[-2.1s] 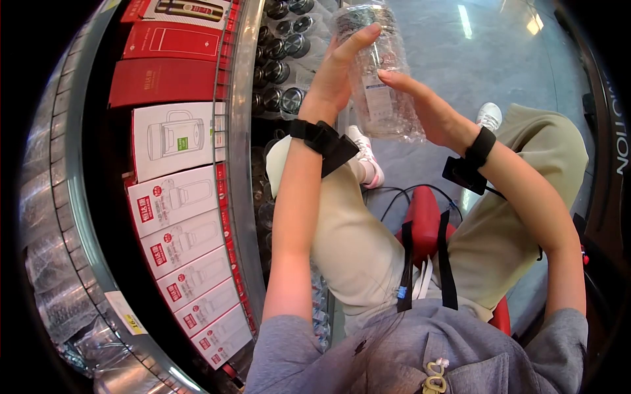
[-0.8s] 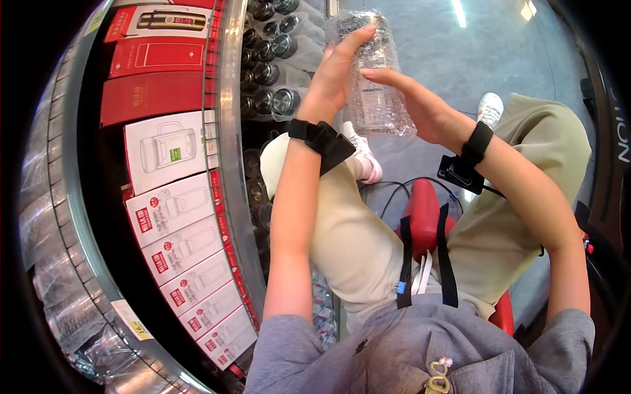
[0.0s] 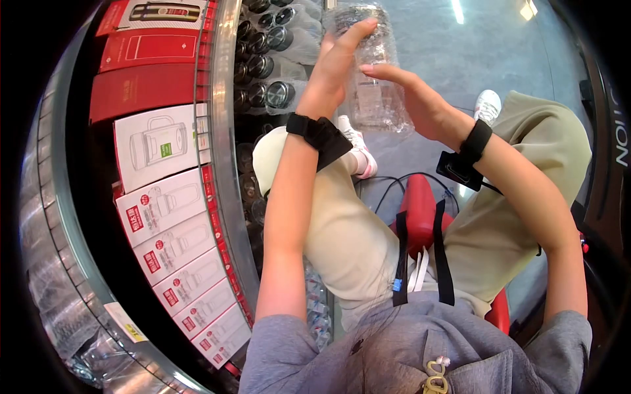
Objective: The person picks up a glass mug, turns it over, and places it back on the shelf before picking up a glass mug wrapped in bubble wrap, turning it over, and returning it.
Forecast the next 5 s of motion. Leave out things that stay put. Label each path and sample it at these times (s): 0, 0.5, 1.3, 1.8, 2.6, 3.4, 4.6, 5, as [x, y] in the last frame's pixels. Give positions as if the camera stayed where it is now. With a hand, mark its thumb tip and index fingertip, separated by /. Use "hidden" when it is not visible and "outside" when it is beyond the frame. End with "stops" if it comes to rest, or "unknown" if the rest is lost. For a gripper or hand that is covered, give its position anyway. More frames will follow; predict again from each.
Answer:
left hand: [372, 23]/[367, 17] [365, 20]/[377, 24] [368, 18]/[377, 21] [372, 24]/[375, 24] [377, 30]/[371, 29] [375, 32]/[372, 33] [378, 37]/[371, 36] [378, 39]/[375, 39]

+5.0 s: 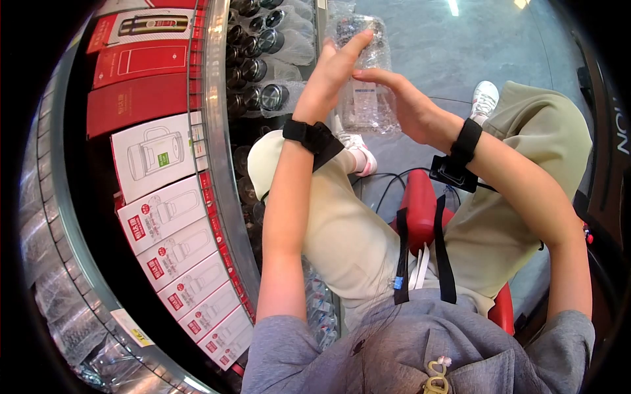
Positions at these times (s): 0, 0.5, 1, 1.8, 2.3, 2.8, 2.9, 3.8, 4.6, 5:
left hand: [364, 36]/[363, 37] [364, 37]/[362, 37] [367, 37]/[362, 38] [370, 39]/[358, 40] [377, 42]/[359, 43] [377, 42]/[359, 43] [376, 42]/[360, 43] [383, 48]/[362, 49] [381, 49]/[363, 51] [384, 49]/[366, 54]

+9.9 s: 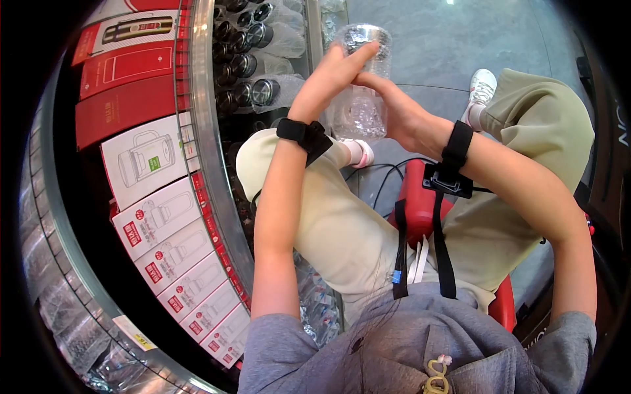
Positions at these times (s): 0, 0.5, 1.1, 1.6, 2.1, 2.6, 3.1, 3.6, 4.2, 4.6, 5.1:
bubble-wrapped glass mug with silver lid: [360, 82] [360, 83] [361, 87] [359, 86] [358, 85] [360, 86] [360, 88] [360, 90] [361, 92] [361, 89] [364, 68]
left hand: [373, 49]/[365, 49] [375, 49]/[367, 48] [382, 55]/[367, 56] [384, 53]/[368, 58] [380, 53]/[366, 54] [383, 54]/[365, 58] [383, 54]/[364, 63] [382, 58]/[360, 71] [382, 59]/[361, 73] [388, 55]/[371, 63] [372, 19]/[366, 13]
right hand: [357, 75]/[342, 85] [357, 75]/[343, 86] [358, 79]/[345, 92] [356, 78]/[340, 91] [355, 75]/[339, 87] [355, 77]/[340, 88] [356, 77]/[340, 92] [358, 81]/[341, 96] [360, 84]/[344, 99] [359, 77]/[340, 92] [363, 64]/[340, 71]

